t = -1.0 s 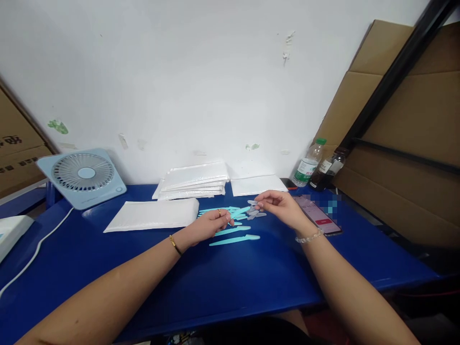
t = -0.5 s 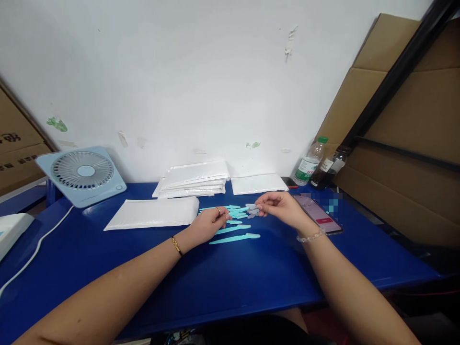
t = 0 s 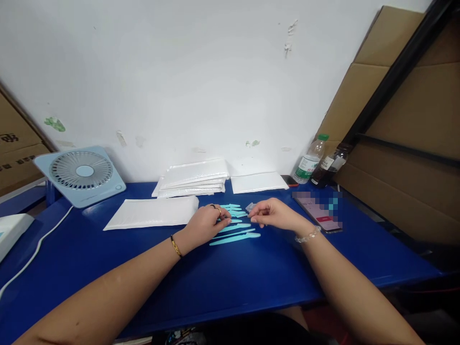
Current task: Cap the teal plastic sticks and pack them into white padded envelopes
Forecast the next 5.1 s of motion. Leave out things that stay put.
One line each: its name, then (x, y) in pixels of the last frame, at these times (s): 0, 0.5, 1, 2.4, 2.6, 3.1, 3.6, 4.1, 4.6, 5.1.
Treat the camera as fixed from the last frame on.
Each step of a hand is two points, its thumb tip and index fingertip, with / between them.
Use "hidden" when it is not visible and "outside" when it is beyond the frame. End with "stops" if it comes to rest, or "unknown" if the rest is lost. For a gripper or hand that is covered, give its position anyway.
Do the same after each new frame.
left hand: (230, 221)/(228, 223) (225, 221)/(222, 223) (227, 222)/(225, 221) (219, 212)/(218, 213) (218, 212)/(216, 214) (216, 207)/(214, 212) (217, 206)/(216, 211) (217, 205)/(217, 211) (222, 215)/(220, 218) (222, 218)/(219, 220)
right hand: (252, 219)/(250, 219) (256, 218)/(254, 217) (253, 217)/(253, 219) (265, 209)/(261, 209) (259, 213)/(257, 213) (256, 205)/(256, 208) (255, 202)/(254, 205) (251, 200)/(252, 206) (265, 209)/(266, 209) (260, 211)/(257, 210)

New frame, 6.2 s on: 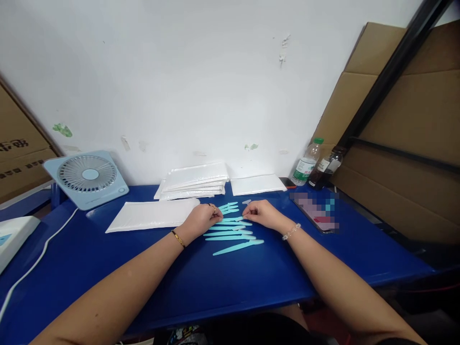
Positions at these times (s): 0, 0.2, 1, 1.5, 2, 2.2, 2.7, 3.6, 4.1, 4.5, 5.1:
left hand: (221, 218)/(221, 221) (221, 215)/(221, 214) (219, 215)/(221, 218) (222, 212)/(223, 212) (229, 218)/(229, 211) (229, 220)/(229, 212) (225, 216)/(227, 214) (221, 210)/(218, 212) (224, 210)/(222, 210) (215, 209)/(215, 211) (216, 206)/(214, 209)
right hand: (246, 215)/(246, 216) (258, 204)/(254, 205) (239, 217)/(241, 217) (260, 202)/(257, 201) (257, 207)/(255, 206) (255, 209)/(254, 208) (251, 209)/(250, 210) (250, 206)/(248, 209) stops

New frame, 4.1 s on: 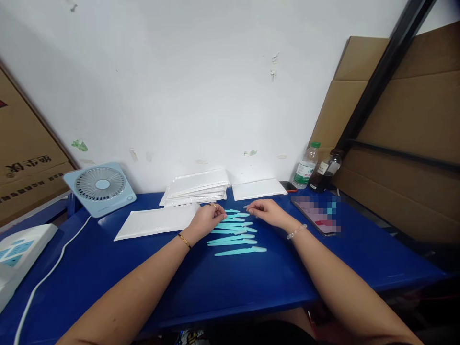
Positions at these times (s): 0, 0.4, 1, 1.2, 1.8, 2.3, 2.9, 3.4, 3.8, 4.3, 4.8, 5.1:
white padded envelope: (157, 221) (157, 221) (157, 221) (157, 221) (157, 221) (157, 221) (157, 221) (158, 221) (190, 230) (195, 264) (203, 266) (197, 265)
bunch of teal plastic sticks: (234, 233) (234, 233) (234, 233) (234, 233) (235, 239) (233, 235) (246, 238) (240, 222) (257, 209) (241, 215) (243, 224) (246, 225)
left hand: (225, 215)/(223, 215) (217, 214)/(216, 216) (217, 211)/(216, 214) (221, 213)/(220, 215) (229, 246)/(229, 238) (229, 238)/(232, 231) (244, 237)/(244, 227) (180, 231)/(175, 212) (201, 208)/(200, 212) (258, 202)/(257, 215) (229, 269)/(211, 222) (221, 262)/(217, 223)
right hand: (250, 211)/(247, 213) (252, 209)/(251, 210) (250, 209)/(248, 211) (248, 212)/(245, 213) (244, 248)/(238, 239) (242, 237)/(237, 227) (253, 232)/(240, 212) (258, 229)/(256, 230) (259, 227)/(259, 227) (242, 233)/(243, 232) (254, 230)/(255, 230) (262, 222)/(256, 220)

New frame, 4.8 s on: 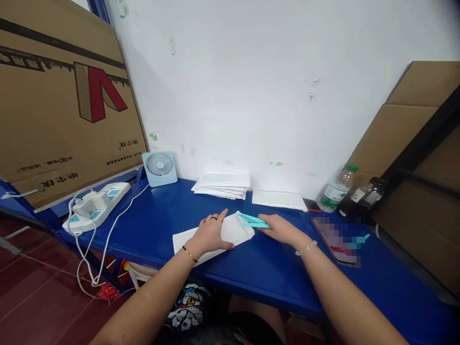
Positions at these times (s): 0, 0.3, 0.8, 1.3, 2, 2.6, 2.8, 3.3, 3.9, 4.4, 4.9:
white padded envelope: (213, 239) (210, 235) (215, 236) (224, 217) (228, 192) (223, 191) (220, 199) (215, 211) (217, 209) (221, 211) (217, 212)
bunch of teal plastic sticks: (254, 221) (256, 225) (248, 214) (244, 193) hidden hidden hidden hidden hidden hidden hidden
left hand: (233, 249)/(227, 210) (227, 241)/(231, 212) (232, 254)/(233, 205) (237, 223)/(224, 181) (223, 211)/(233, 184) (226, 199)/(229, 192) (227, 206)/(231, 193) (223, 232)/(241, 207) (226, 228)/(238, 203) (225, 233)/(238, 206) (225, 233)/(237, 207)
right hand: (261, 227)/(262, 228) (271, 225)/(267, 223) (256, 209)/(254, 211) (251, 186)/(232, 174) (239, 164)/(237, 165) (239, 169)/(238, 170) (231, 175)/(231, 178) (235, 192)/(224, 186) (244, 195)/(241, 193) (248, 195)/(238, 198) (242, 194)/(229, 197)

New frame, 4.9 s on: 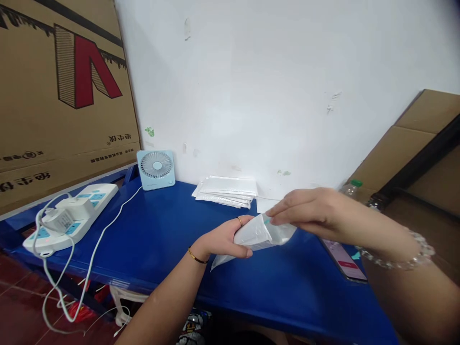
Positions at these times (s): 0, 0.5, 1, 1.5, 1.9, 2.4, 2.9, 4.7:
white padded envelope: (253, 237) (245, 241) (248, 225) (246, 210) (228, 184) (231, 181) stops
white padded envelope: (270, 205) (270, 205) (270, 205) (270, 205) (270, 205) (289, 209) (267, 233) hidden
left hand: (252, 257)/(261, 225) (244, 262)/(264, 237) (250, 233)/(253, 221) (234, 207)/(228, 195) (211, 196)/(200, 187) (237, 211)/(230, 195) (249, 250)/(252, 213) unknown
right hand: (297, 222)/(277, 223) (271, 229)/(259, 209) (273, 211)/(265, 201) (264, 180)/(268, 190) (260, 180)/(261, 186) (289, 215)/(284, 210) (265, 237)/(259, 216) (260, 244)/(252, 229)

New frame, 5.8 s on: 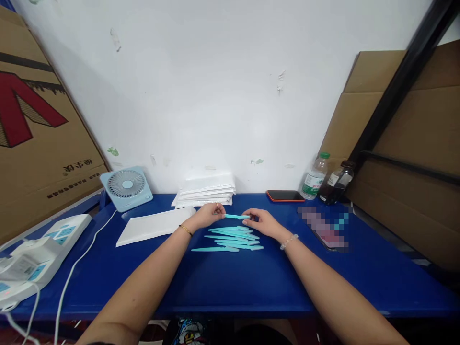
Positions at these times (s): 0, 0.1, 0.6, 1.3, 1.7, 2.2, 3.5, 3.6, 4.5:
left hand: (226, 216)/(224, 216) (229, 214)/(228, 215) (229, 220)/(226, 216) (229, 224)/(226, 219) (234, 228)/(231, 229) (232, 225)/(229, 227) (225, 222)/(223, 225) (222, 220)/(221, 221) (226, 230)/(224, 225)
right hand: (244, 221)/(243, 218) (245, 217)/(244, 219) (246, 221)/(247, 220) (251, 225)/(253, 223) (248, 229)/(249, 228) (248, 224)/(250, 223) (249, 225)/(252, 225) (253, 221)/(256, 221) (250, 227)/(253, 227)

